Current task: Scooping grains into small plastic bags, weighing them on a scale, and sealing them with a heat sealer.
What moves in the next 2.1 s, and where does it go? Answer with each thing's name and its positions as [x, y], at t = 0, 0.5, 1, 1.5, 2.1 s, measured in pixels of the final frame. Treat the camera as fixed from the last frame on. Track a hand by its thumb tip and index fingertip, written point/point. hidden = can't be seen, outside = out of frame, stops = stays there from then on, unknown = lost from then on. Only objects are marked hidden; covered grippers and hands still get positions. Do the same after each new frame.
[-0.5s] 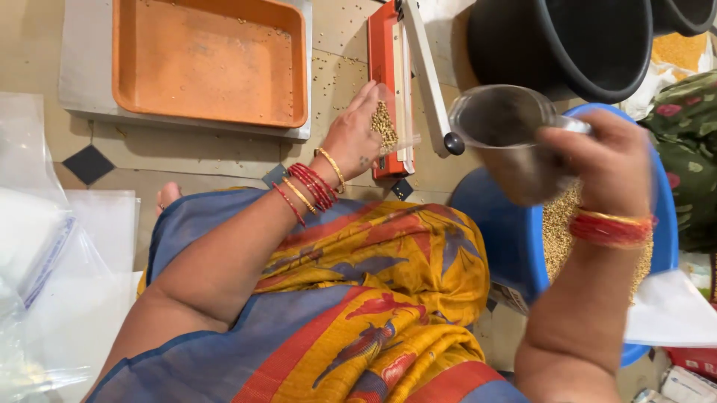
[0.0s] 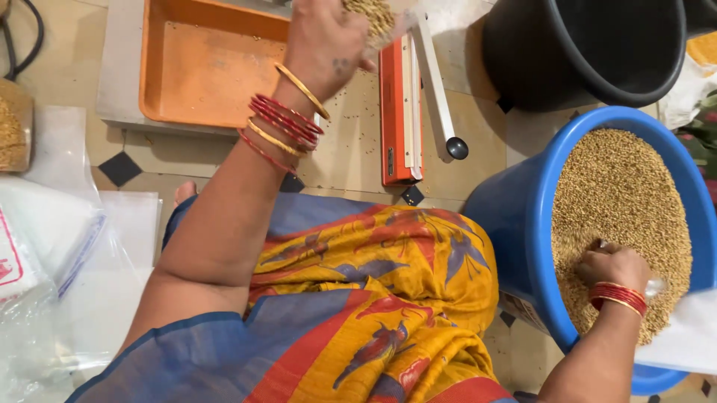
steel mug: [607, 251] [602, 238] [610, 157] [362, 47] [321, 32]
small clear plastic bag of grains: [375, 18] [308, 51] [300, 63] [296, 59] [295, 58]
left hand: [354, 24]/[358, 6] [297, 53]/[280, 3] [268, 74]/[255, 47] [257, 45]/[261, 39] [257, 37]/[263, 32]
right hand: [591, 263]/[602, 254] [642, 237]/[648, 245] [667, 187]/[677, 201] [371, 39]/[386, 34] [327, 28]/[348, 23]

